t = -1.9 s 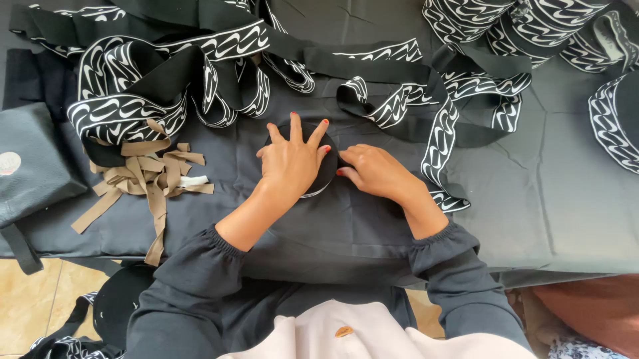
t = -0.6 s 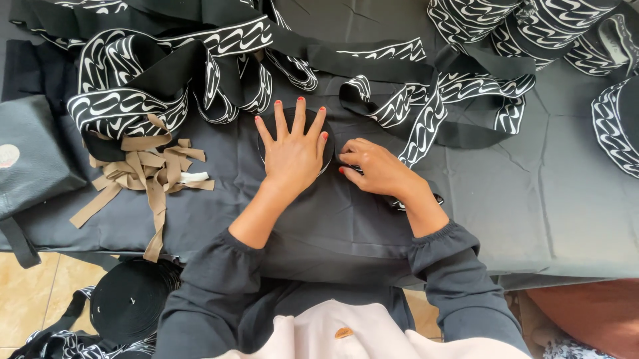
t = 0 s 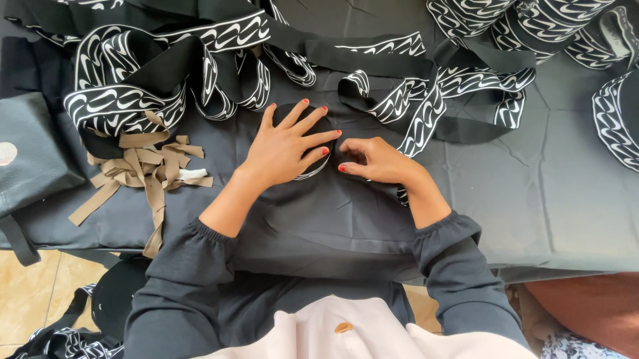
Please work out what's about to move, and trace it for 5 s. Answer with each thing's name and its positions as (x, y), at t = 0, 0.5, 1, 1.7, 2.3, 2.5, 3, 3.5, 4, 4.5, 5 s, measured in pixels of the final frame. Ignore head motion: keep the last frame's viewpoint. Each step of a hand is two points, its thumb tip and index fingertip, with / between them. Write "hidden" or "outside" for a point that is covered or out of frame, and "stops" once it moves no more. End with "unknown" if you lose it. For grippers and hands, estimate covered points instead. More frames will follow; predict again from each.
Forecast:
roll of black and white patterned elastic band: (297, 142) (293, 143) (294, 142) (290, 138) (282, 136) (282, 136) (281, 136) (284, 135) (283, 154) (291, 160) (312, 153)
left hand: (327, 150)/(336, 135) (328, 142)/(333, 130) (332, 142)/(329, 131) (325, 136)/(323, 123) (316, 129)/(314, 116) (316, 129)/(313, 115) (316, 130)/(313, 116) (320, 149)/(314, 116) (319, 170)/(322, 149) (323, 183)/(328, 175) (349, 183)/(332, 167)
right hand: (345, 168)/(342, 160) (352, 176)/(338, 164) (404, 149)/(402, 128) (403, 199)/(406, 180) (442, 186)/(450, 177) (502, 164)/(516, 110) (532, 93)/(535, 78) (390, 132)/(394, 102) (346, 119)/(338, 100) (322, 168)/(309, 149) (346, 164)/(315, 149)

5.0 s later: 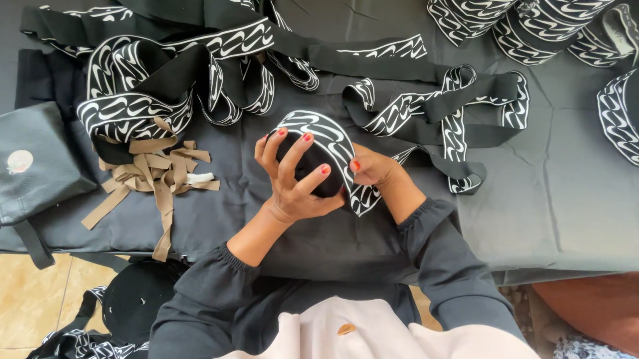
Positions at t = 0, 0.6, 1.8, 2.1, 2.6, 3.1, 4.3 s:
roll of black and white patterned elastic band: (313, 155) (309, 154) (299, 157) stops
left hand: (350, 184)/(333, 168) (261, 138)/(267, 118) (328, 163)/(324, 133) (330, 194)/(325, 135) (341, 177)/(328, 130) (337, 212)/(334, 130) (346, 175)/(310, 120)
right hand: (348, 165)/(317, 151) (314, 191)/(300, 115) (368, 165)/(369, 161) (351, 148)/(355, 147) (342, 147)/(344, 146) (337, 153)/(345, 147) (338, 151)/(342, 144)

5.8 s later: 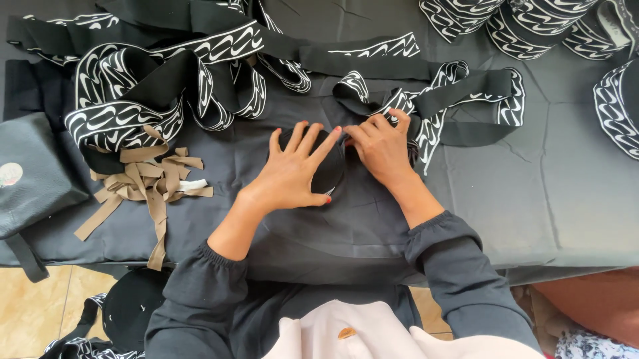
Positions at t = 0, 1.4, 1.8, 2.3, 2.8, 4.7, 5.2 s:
roll of black and white patterned elastic band: (307, 165) (293, 154) stops
left hand: (328, 203)/(338, 132) (327, 208)/(336, 130) (322, 174)/(339, 129) (317, 181)/(335, 131) (318, 182)/(332, 158) (317, 180)/(337, 136) (315, 178)/(336, 134)
right hand: (349, 135)/(349, 128) (338, 151)/(343, 135) (339, 161)/(344, 125) (385, 135)/(381, 95) (392, 189)/(407, 167) (622, 104)/(608, 77) (576, 59)/(581, 24)

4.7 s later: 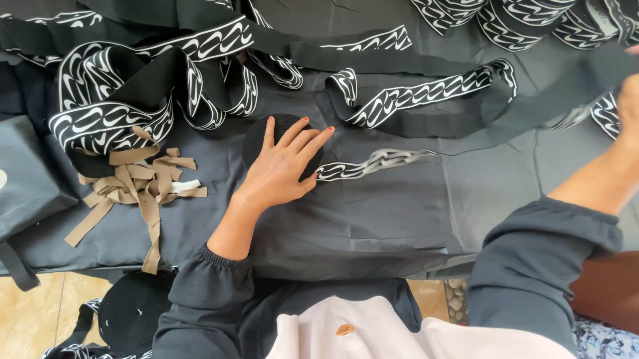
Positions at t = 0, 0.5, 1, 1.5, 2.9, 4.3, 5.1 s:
roll of black and white patterned elastic band: (283, 152) (282, 151) (282, 151) (282, 150) (283, 150) (295, 155) (302, 156)
left hand: (312, 175)/(331, 129) (309, 172)/(329, 127) (310, 176)/(328, 127) (310, 176)/(329, 126) (339, 178)/(309, 103) (353, 170)/(325, 118) (325, 194)/(337, 131)
right hand: (611, 89)/(597, 63) (566, 44)/(571, 9) (363, 128)/(362, 98) (418, 33)/(425, 18) (328, 143)/(335, 140) (335, 147)/(341, 140) (339, 140)/(348, 135)

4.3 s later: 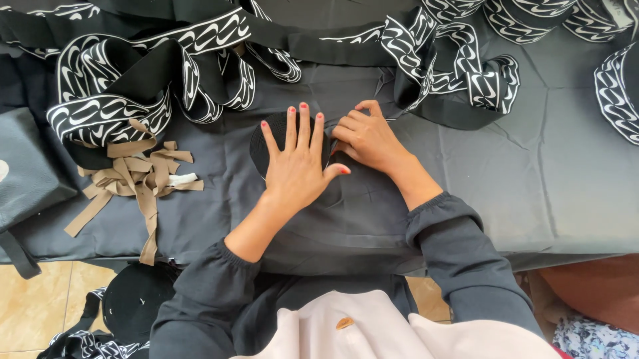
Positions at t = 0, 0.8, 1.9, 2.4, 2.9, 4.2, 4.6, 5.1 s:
roll of black and white patterned elastic band: (291, 152) (298, 152) (295, 149) (285, 138) (284, 138) (289, 146) stops
left hand: (349, 167)/(321, 114) (321, 191)/(334, 128) (328, 176)/(321, 121) (291, 182)/(321, 128) (339, 150)/(312, 105) (308, 196)/(326, 130) (338, 154)/(313, 113) (309, 191)/(329, 132)
right hand: (333, 143)/(339, 136) (337, 136)/(346, 131) (338, 139)/(343, 130) (331, 135)/(341, 132) (329, 132)/(338, 123) (332, 142)/(342, 136) (332, 142)/(329, 126) (334, 142)/(340, 136)

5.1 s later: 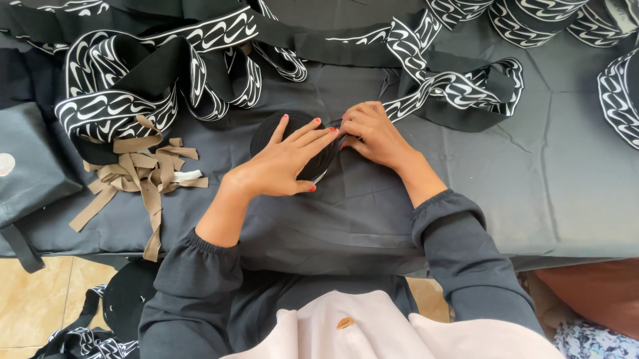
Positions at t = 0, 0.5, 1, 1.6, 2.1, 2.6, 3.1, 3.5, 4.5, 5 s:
left hand: (314, 191)/(334, 132) (352, 162)/(321, 113) (331, 183)/(332, 124) (329, 191)/(339, 131) (337, 176)/(344, 122) (344, 175)/(322, 108) (326, 183)/(334, 114) (341, 184)/(333, 109) (312, 185)/(330, 126) (345, 160)/(310, 104)

